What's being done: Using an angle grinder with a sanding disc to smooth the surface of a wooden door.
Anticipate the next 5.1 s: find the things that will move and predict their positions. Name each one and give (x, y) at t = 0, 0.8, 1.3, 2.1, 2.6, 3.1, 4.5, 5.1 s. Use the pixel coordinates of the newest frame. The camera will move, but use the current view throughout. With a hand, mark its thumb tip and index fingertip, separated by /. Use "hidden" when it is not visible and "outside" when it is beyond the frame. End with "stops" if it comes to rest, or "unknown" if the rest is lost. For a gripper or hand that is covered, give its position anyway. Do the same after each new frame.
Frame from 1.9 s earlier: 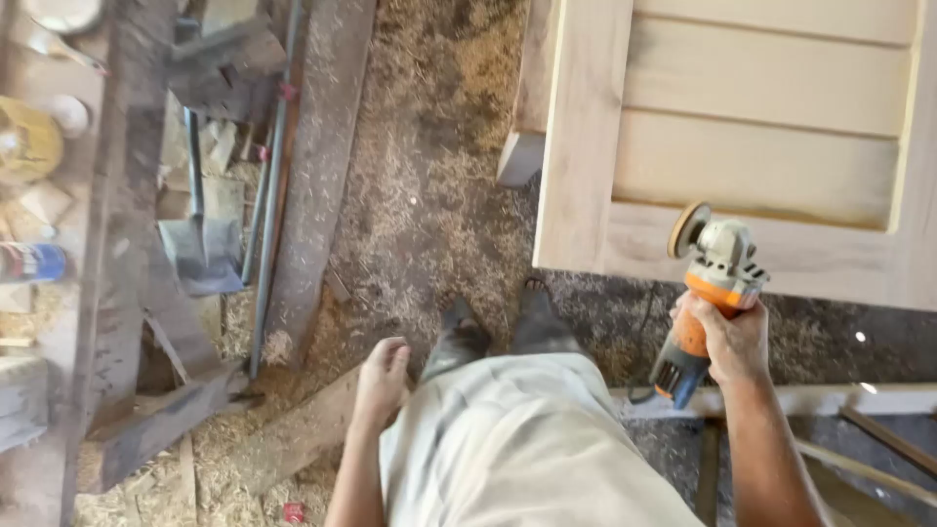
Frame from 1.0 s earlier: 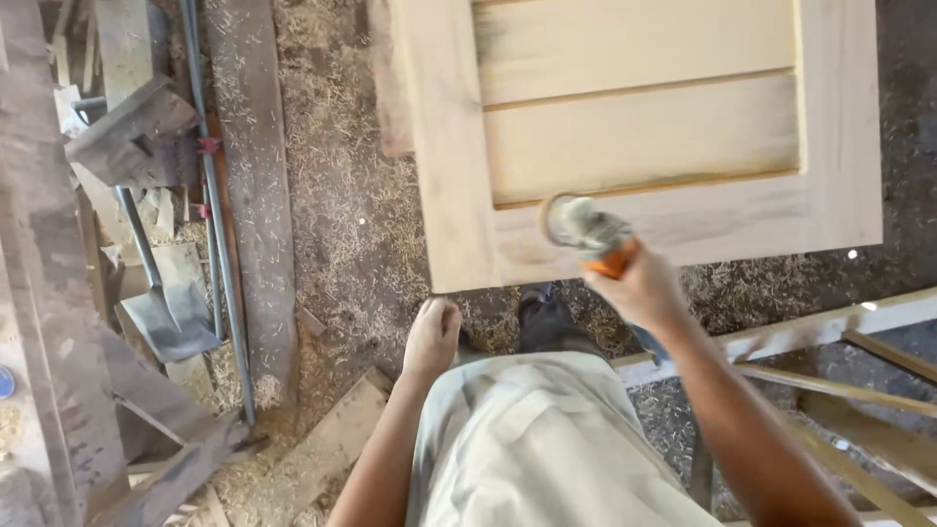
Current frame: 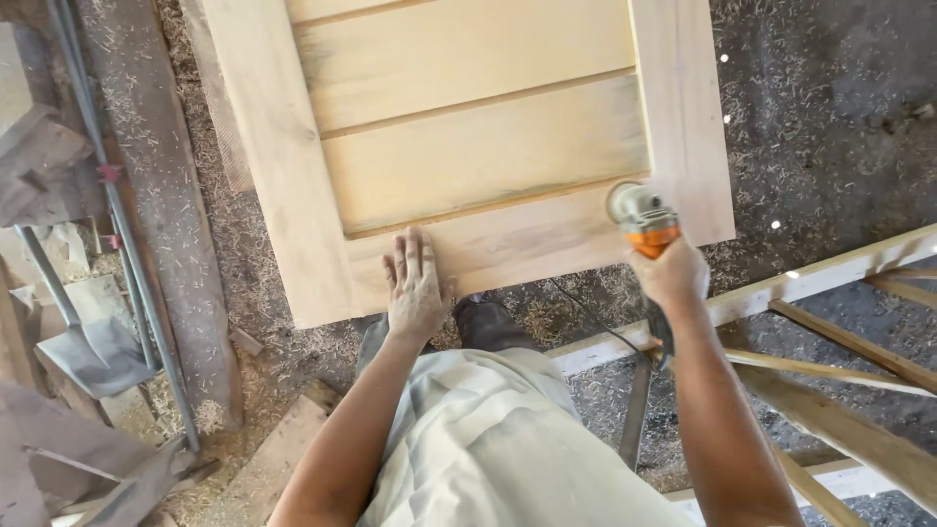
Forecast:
orange and grey angle grinder: (653, 239) (418, 273) (418, 313) (469, 325) (645, 287) (613, 267) (650, 237) (539, 289)
left hand: (451, 278)/(419, 234) (296, 298)/(257, 267) (271, 290)/(238, 259) (370, 274)/(339, 230) (439, 273)/(387, 229) (425, 285)/(381, 238) (477, 276)/(443, 222) (413, 295)/(382, 244)
right hand: (627, 254)/(655, 246) (401, 290)/(433, 276) (400, 330)/(428, 312) (453, 346)/(484, 326) (619, 295)/(644, 289) (586, 276)/(610, 270) (626, 251)/(647, 249) (515, 300)/(546, 291)

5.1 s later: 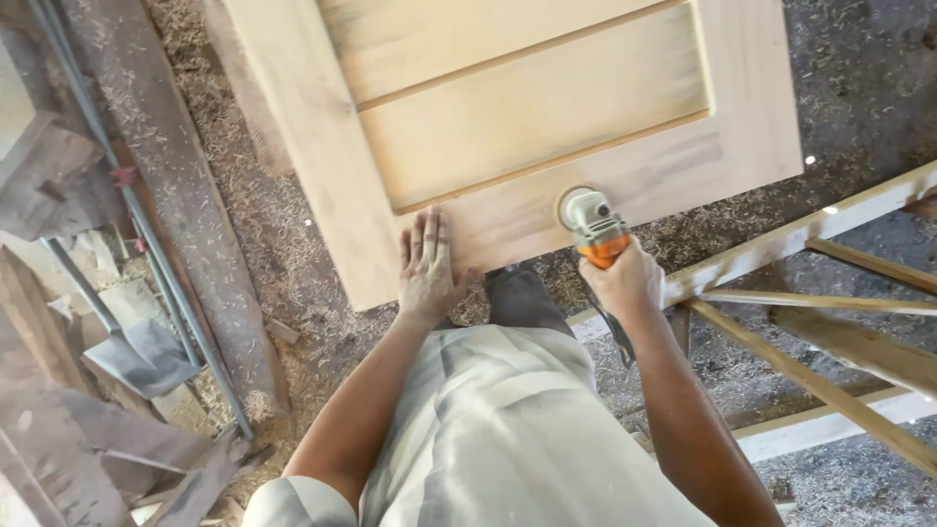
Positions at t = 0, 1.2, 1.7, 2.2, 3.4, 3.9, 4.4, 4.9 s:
orange and grey angle grinder: (605, 246) (720, 235) outside hidden hidden outside outside outside
black power cord: (634, 286) (634, 286) hidden hidden outside outside outside outside
left hand: (476, 264)/(439, 214) (534, 244)/(499, 187) (639, 266)/(645, 219) (503, 265)/(504, 226) outside outside outside outside
right hand: (581, 259)/(611, 248) (692, 252)/(719, 247) outside unknown

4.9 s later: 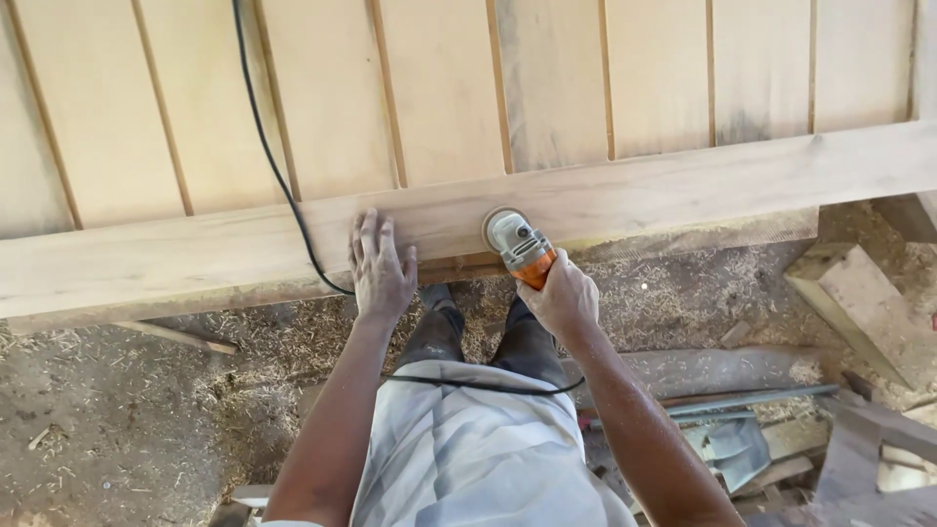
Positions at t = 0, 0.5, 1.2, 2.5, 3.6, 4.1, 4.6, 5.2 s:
orange and grey angle grinder: (531, 263) (678, 240) (509, 269) (497, 234) (865, 183) outside outside (899, 217)
left hand: (413, 248)/(385, 220) (409, 224)/(354, 199) (381, 234)/(347, 199) (390, 234)/(356, 201) (685, 204)/(641, 157) (684, 204)/(641, 155) (691, 201)/(642, 155) (677, 209)/(646, 157)
right hand: (519, 284)/(549, 262) (655, 259)/(689, 244) (505, 288)/(531, 264) (496, 260)/(519, 233) (847, 204)/(879, 187) outside (930, 213)/outside (869, 224)/(891, 231)

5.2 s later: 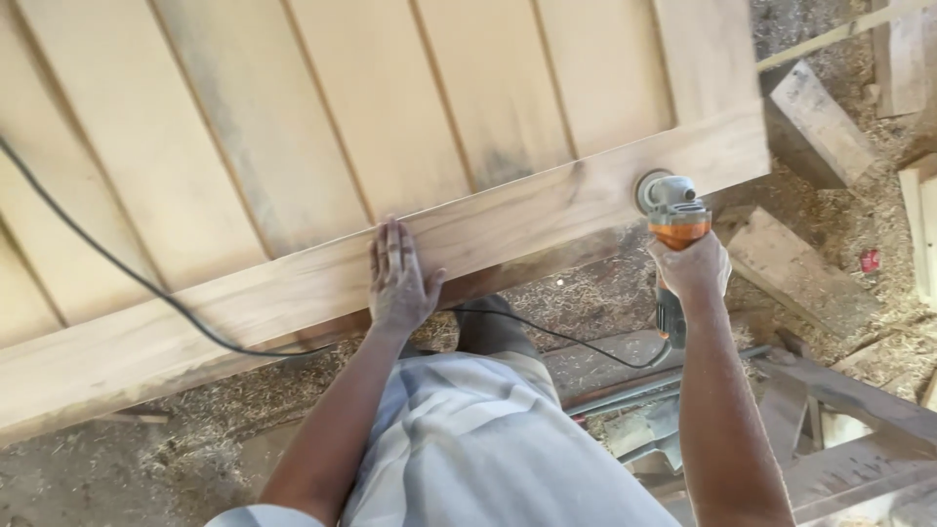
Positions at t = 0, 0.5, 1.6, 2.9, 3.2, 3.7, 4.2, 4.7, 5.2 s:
orange and grey angle grinder: (679, 231) (416, 317) (647, 232) (316, 315) (485, 256) (725, 180) (669, 216) (415, 270) (157, 334)
left hand: (442, 268)/(395, 222) (279, 320)/(223, 292) (418, 275)/(364, 241) (225, 325)/(198, 309) (356, 279)/(291, 258) (481, 249)/(441, 202) (329, 295)/(266, 278) (84, 383)/(13, 369) outside
right hand: (652, 243)/(679, 245) (408, 338)/(434, 312) (618, 250)/(653, 241) (333, 341)/(345, 309) (481, 286)/(502, 256) (694, 206)/(722, 194) (639, 233)/(679, 232) (392, 294)/(434, 283) (143, 362)/(177, 337)

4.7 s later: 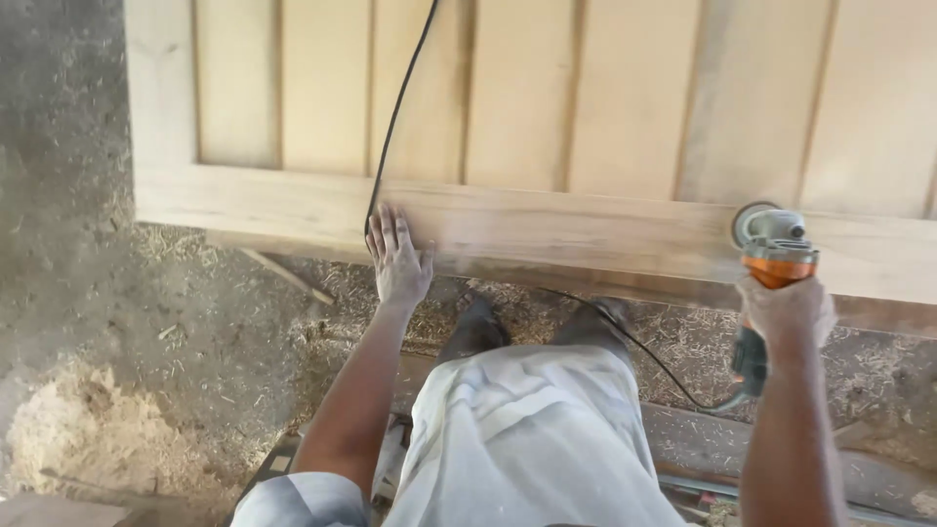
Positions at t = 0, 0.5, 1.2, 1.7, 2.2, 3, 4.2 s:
orange and grey angle grinder: (776, 269) (520, 228) (234, 207) (297, 238) (595, 261) (535, 270) (387, 270)
left hand: (431, 245)/(391, 209) (277, 216)/(238, 191) (149, 196)/(135, 165) (215, 210)/(203, 173) (361, 233)/(340, 182) (298, 226)/(275, 180) (308, 232)/(290, 189)
right hand: (738, 282)/(782, 290) (496, 248)/(532, 238) (228, 231)/(252, 212) (287, 259)/(312, 243) (565, 273)/(597, 273) (506, 277)/(541, 284) (372, 287)/(402, 281)

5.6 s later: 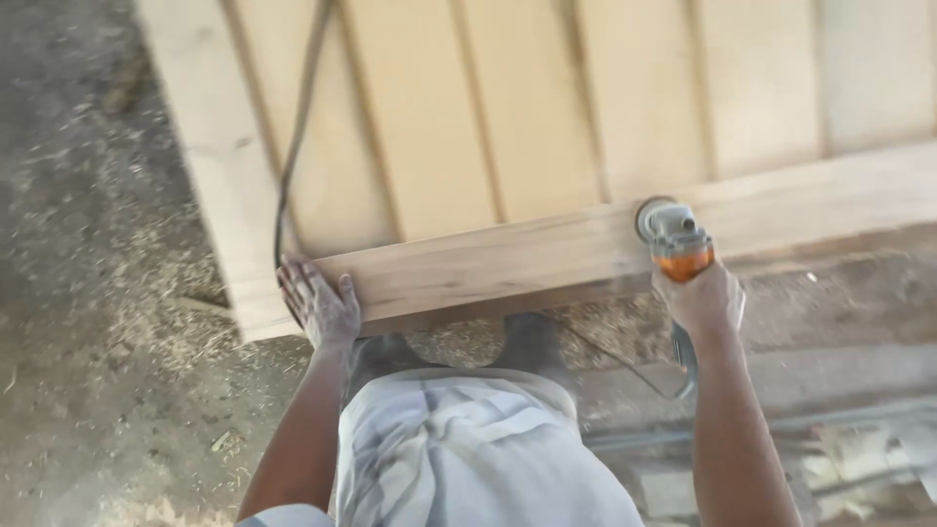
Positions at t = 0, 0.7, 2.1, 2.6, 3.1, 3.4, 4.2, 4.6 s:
orange and grey angle grinder: (684, 261) (282, 340) (352, 354) (348, 324) (222, 325) (193, 303) (120, 20) outside
black power cord: (278, 242) (278, 242) (278, 242) (278, 242) (98, 101) outside outside outside
left hand: (345, 274)/(296, 254) (188, 308)/(184, 290) (164, 268)/(175, 257) (206, 195)/(199, 173) (140, 122)/(139, 143) outside/(87, 14) outside outside
right hand: (655, 274)/(687, 269) (278, 359)/(304, 330) (330, 368)/(359, 361) (324, 335)/(358, 333) (183, 324)/(223, 339) (162, 286)/(192, 319) (75, 6)/(120, 41) outside

